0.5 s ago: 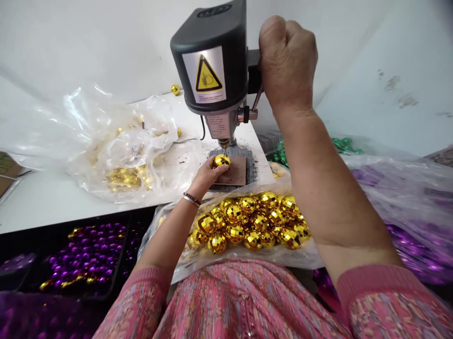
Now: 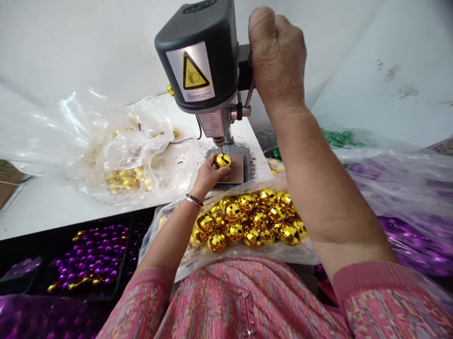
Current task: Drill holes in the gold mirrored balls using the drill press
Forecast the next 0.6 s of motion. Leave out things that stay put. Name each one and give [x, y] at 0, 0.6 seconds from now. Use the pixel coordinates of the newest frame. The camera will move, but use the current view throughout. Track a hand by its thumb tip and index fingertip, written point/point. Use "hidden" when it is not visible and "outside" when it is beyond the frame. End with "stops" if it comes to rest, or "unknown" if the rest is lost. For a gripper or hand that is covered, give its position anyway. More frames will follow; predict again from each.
drill press lever with red grip: [251, 92] [259, 117]
right hand: [266, 6]/[253, 46] [249, 107]/[259, 120]

